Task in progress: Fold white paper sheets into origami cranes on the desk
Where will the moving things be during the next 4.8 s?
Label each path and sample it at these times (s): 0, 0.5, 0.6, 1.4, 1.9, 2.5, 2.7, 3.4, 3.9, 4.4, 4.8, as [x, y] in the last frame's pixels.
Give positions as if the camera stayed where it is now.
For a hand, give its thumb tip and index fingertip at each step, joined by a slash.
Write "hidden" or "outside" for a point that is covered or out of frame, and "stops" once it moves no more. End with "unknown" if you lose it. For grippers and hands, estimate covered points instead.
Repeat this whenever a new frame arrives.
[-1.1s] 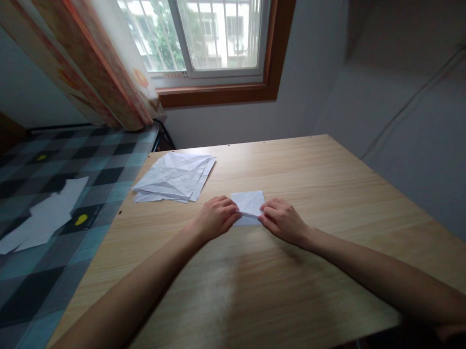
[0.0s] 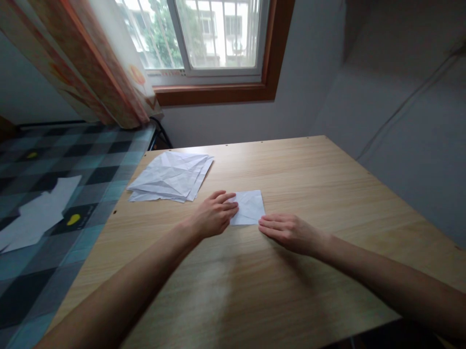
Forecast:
folded white origami paper: [247, 207] [245, 210] [244, 211] [247, 211] [244, 208] [245, 211] [244, 210] [245, 209] [247, 209] [248, 204] [247, 197]
left hand: [231, 218]/[239, 214] [238, 220]/[236, 202] [237, 220]/[238, 202] [238, 220]/[241, 200] [239, 223]/[240, 201] [238, 224]/[240, 199] [238, 223]/[237, 195] [234, 224]/[239, 203] [241, 224]/[235, 212] [229, 203]/[229, 207] [241, 209]/[240, 208]
right hand: [270, 234]/[258, 235] [254, 245]/[237, 236] [264, 227]/[247, 218] [253, 206]/[255, 209] [253, 256]/[235, 220] [258, 234]/[248, 201] [256, 228]/[249, 212] [262, 220]/[258, 221] [262, 210]/[260, 212] [265, 202]/[265, 203] [242, 229]/[239, 213]

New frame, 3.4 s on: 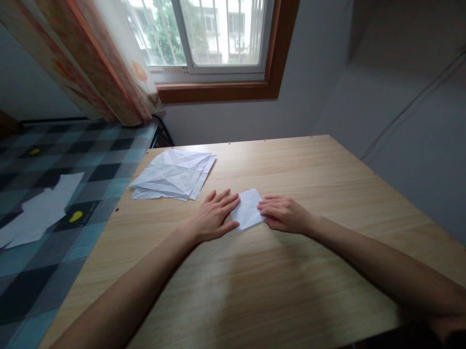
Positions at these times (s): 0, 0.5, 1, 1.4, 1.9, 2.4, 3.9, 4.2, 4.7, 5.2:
folded white origami paper: [248, 208] [250, 208] [252, 203] [251, 196] [250, 194] [252, 195] [249, 195] [252, 197] [255, 198] [255, 203]
left hand: [237, 224]/[242, 202] [244, 224]/[238, 211] [232, 202]/[232, 206] [244, 209]/[243, 207] [244, 216]/[249, 207] [238, 205]/[238, 205] [241, 175]/[235, 188] [246, 187]/[244, 178] [246, 216]/[249, 208] [244, 219]/[247, 215]
right hand: [265, 220]/[261, 220] [265, 210]/[263, 212] [269, 201]/[269, 202] [245, 229]/[242, 212] [249, 223]/[246, 212] [259, 214]/[261, 216] [265, 212]/[254, 209] [260, 217]/[253, 208] [257, 233]/[248, 225] [265, 210]/[268, 216]

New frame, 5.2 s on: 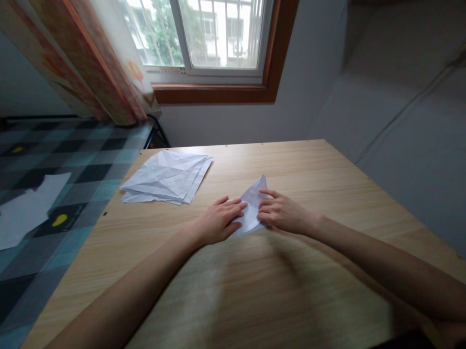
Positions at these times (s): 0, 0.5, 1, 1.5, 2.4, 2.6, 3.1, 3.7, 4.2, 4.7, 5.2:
folded white origami paper: [251, 207] [251, 212] [255, 213] [254, 210] [247, 205] [245, 207] [246, 212] [245, 211] [250, 209] [240, 197] [239, 203]
left hand: [240, 225]/[243, 221] [242, 229]/[245, 219] [239, 231]/[253, 219] [240, 231]/[254, 219] [243, 223]/[243, 206] [234, 209]/[233, 190] [231, 209]/[236, 209] [251, 237]/[241, 208] [243, 229]/[245, 210] [236, 208]/[234, 212] [230, 199]/[224, 190]
right hand: [262, 215]/[265, 221] [253, 210]/[249, 205] [256, 229]/[247, 200] [260, 198]/[254, 182] [254, 195]/[249, 180] [253, 196]/[247, 187] [259, 205]/[249, 207] [244, 230]/[244, 193] [254, 195]/[256, 181] [245, 186]/[249, 176] [245, 207]/[241, 200]

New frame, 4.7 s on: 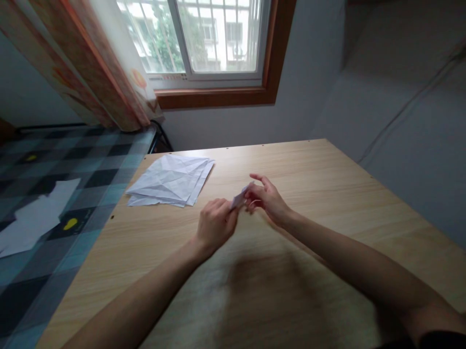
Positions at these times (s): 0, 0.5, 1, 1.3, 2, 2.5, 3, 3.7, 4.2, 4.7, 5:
folded white origami paper: [242, 198] [241, 204] [252, 208] [245, 208] [248, 206] [246, 202] [245, 199] [248, 208] [247, 211] [244, 211] [245, 208]
left hand: [238, 209]/[236, 212] [232, 200]/[226, 192] [242, 219]/[246, 201] [246, 226]/[243, 199] [244, 228]/[243, 209] [239, 212]/[234, 214] [233, 207]/[240, 195] [238, 216]/[237, 209] [238, 227]/[241, 204] [239, 226]/[242, 206] [240, 231]/[242, 206]
right hand: [247, 187]/[250, 177] [247, 208]/[242, 201] [255, 202]/[243, 178] [249, 217]/[242, 198] [257, 222]/[256, 222] [256, 212]/[255, 212] [256, 214]/[251, 213] [249, 261]/[240, 238] [271, 218]/[254, 213] [253, 207]/[247, 201] [252, 221]/[242, 221]

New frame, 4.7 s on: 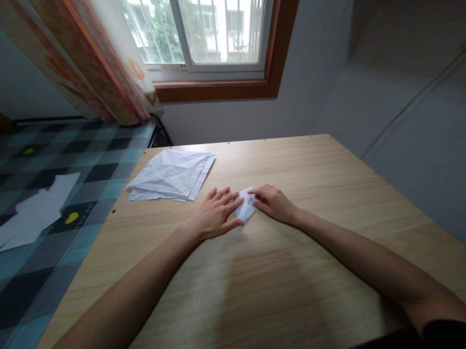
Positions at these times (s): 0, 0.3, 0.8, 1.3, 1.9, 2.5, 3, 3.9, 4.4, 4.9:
folded white origami paper: [246, 207] [246, 204] [247, 205] [249, 206] [248, 207] [248, 207] [248, 202] [247, 198] stops
left hand: [241, 221]/[244, 201] [242, 226]/[244, 202] [242, 228]/[244, 201] [244, 226]/[243, 194] [232, 218]/[242, 209] [242, 220]/[239, 210] [235, 208]/[236, 209] [240, 218]/[243, 214] [239, 212]/[235, 208] [241, 208]/[239, 208]
right hand: [254, 202]/[249, 196] [253, 216]/[244, 216] [267, 212]/[251, 209] [261, 212]/[257, 212] [260, 221]/[265, 215] [264, 206]/[263, 209] [256, 224]/[255, 225] [243, 222]/[236, 211] [257, 219]/[255, 218] [260, 210]/[256, 210]

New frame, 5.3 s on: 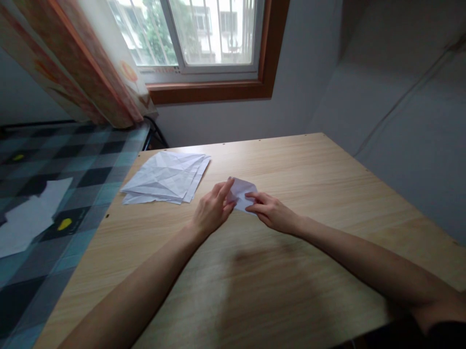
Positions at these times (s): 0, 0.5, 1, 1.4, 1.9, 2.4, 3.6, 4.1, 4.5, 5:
left hand: [232, 202]/[233, 179] [234, 199]/[231, 204] [230, 196]/[224, 202] [238, 212]/[240, 209] [234, 216]/[241, 215] [241, 221]/[239, 217] [240, 222]/[246, 215] [241, 222]/[238, 188] [241, 224]/[243, 209] [244, 229]/[243, 211]
right hand: [256, 211]/[246, 212] [250, 227]/[239, 227] [255, 226]/[241, 226] [245, 218]/[237, 215] [254, 212]/[254, 213] [244, 201]/[242, 199] [256, 189]/[253, 180] [252, 207]/[243, 198] [245, 212]/[244, 191] [249, 193]/[242, 181]

